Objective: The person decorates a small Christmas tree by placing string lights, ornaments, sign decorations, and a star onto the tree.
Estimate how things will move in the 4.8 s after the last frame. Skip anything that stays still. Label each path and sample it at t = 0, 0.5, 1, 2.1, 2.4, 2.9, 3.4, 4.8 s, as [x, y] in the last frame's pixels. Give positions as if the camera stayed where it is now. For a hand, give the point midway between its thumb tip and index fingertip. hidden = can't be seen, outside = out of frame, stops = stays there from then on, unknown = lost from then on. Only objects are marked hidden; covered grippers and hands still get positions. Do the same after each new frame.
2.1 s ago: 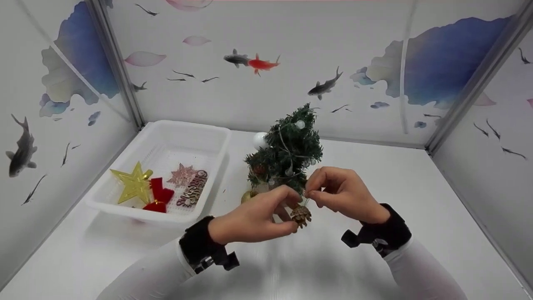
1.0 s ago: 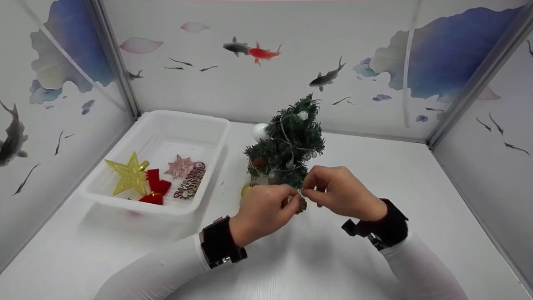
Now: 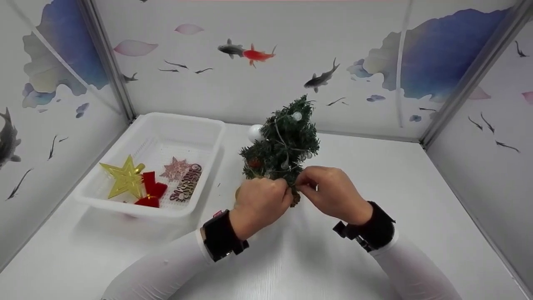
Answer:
pink glitter star ornament: [175, 169] [175, 169] [175, 169] [175, 169] [175, 169] [175, 169] [178, 168] [197, 132]
left hand: [285, 194] [287, 195] [288, 195] [239, 148] [217, 142] [181, 148] [187, 164] [199, 132]
right hand: [303, 186] [301, 190] [301, 192] [323, 168] [313, 175] [300, 179] [294, 187] [292, 190]

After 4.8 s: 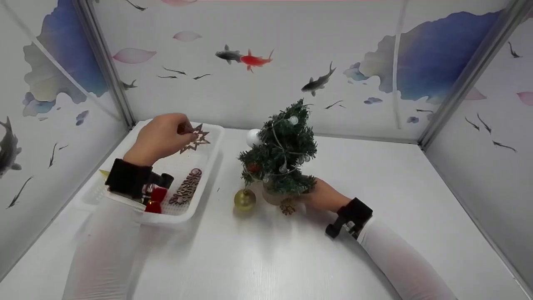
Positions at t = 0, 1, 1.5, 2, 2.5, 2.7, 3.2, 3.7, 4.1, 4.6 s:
pink glitter star ornament: [194, 137] [251, 168] [261, 174] [263, 176] [263, 177] [265, 181] [276, 202] [297, 212] [293, 211] [284, 210]
left hand: [198, 138] [251, 165] [260, 170] [263, 171] [264, 174] [267, 176] [273, 196] [290, 200] [300, 198] [289, 195]
right hand: [291, 194] [340, 142] [308, 173] [295, 188] [313, 178] [316, 174] [313, 174] [306, 181] stops

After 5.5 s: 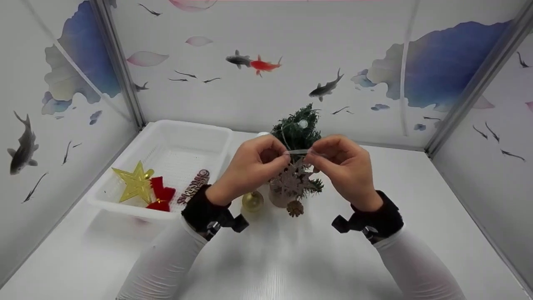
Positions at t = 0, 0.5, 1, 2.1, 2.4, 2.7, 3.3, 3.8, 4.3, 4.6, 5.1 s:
gold pine cone ornament: [295, 208] [295, 208] [295, 208] [295, 208] [295, 208] [295, 208] [295, 208] [295, 208] [295, 208] [293, 209] [280, 208]
pink glitter star ornament: [294, 179] [291, 167] [290, 162] [287, 169] [288, 170] [288, 170] [288, 170] [288, 170] [288, 170] [286, 169] [275, 164]
left hand: [291, 159] [294, 141] [293, 132] [288, 146] [278, 147] [275, 171] [288, 213] [285, 218] [286, 218] [284, 216] [282, 216]
right hand: [315, 156] [312, 140] [310, 135] [306, 147] [315, 149] [330, 150] [327, 163] [310, 180] [301, 185] [302, 187] [308, 189]

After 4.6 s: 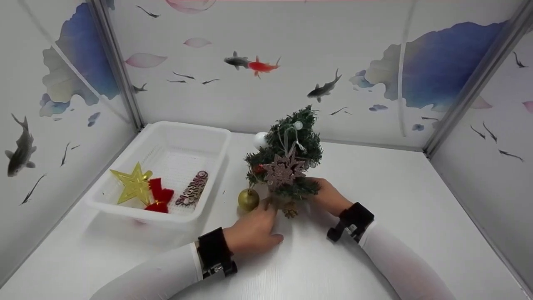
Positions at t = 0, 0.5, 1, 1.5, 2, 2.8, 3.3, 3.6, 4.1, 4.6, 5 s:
gold pine cone ornament: [291, 210] [278, 209] [256, 197] [242, 189] [242, 187] [240, 178] stops
pink glitter star ornament: [284, 169] [273, 165] [255, 154] [251, 148] [253, 148] [253, 142] stops
left hand: [283, 217] [280, 216] [278, 214] [275, 215] [279, 210] [276, 206] [262, 221] [233, 180] [192, 170] [169, 190] [166, 194]
right hand: [301, 188] [306, 190] [296, 192] [298, 194] [297, 195] stops

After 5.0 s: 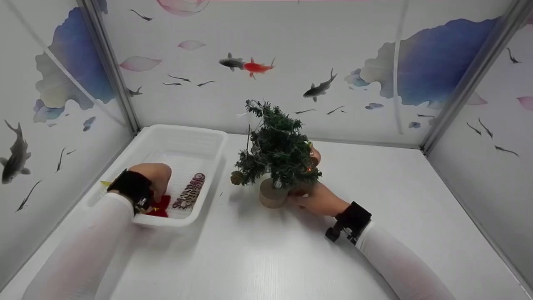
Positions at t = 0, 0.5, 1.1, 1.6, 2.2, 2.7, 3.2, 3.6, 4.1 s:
red velvet bow: [159, 206] [159, 206] [173, 183] [202, 180] [240, 205] [264, 198] [287, 201] [298, 179] [298, 180]
left hand: [163, 197] [164, 199] [183, 168] [211, 163] [246, 186] [264, 192] [281, 198] [291, 184] [290, 184]
right hand: [293, 198] [293, 198] [293, 198] [300, 201] [297, 219] [294, 216] [302, 204] [310, 177] [307, 176]

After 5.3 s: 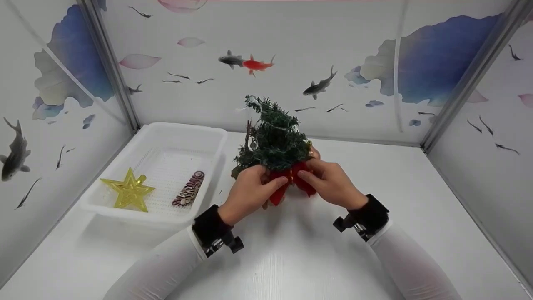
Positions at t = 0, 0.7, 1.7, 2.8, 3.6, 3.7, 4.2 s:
left hand: [285, 181] [277, 176] [278, 180] [232, 155] [192, 167] [188, 173] [186, 194]
right hand: [303, 176] [299, 174] [301, 175] [315, 174] [293, 210] [291, 209] [288, 209]

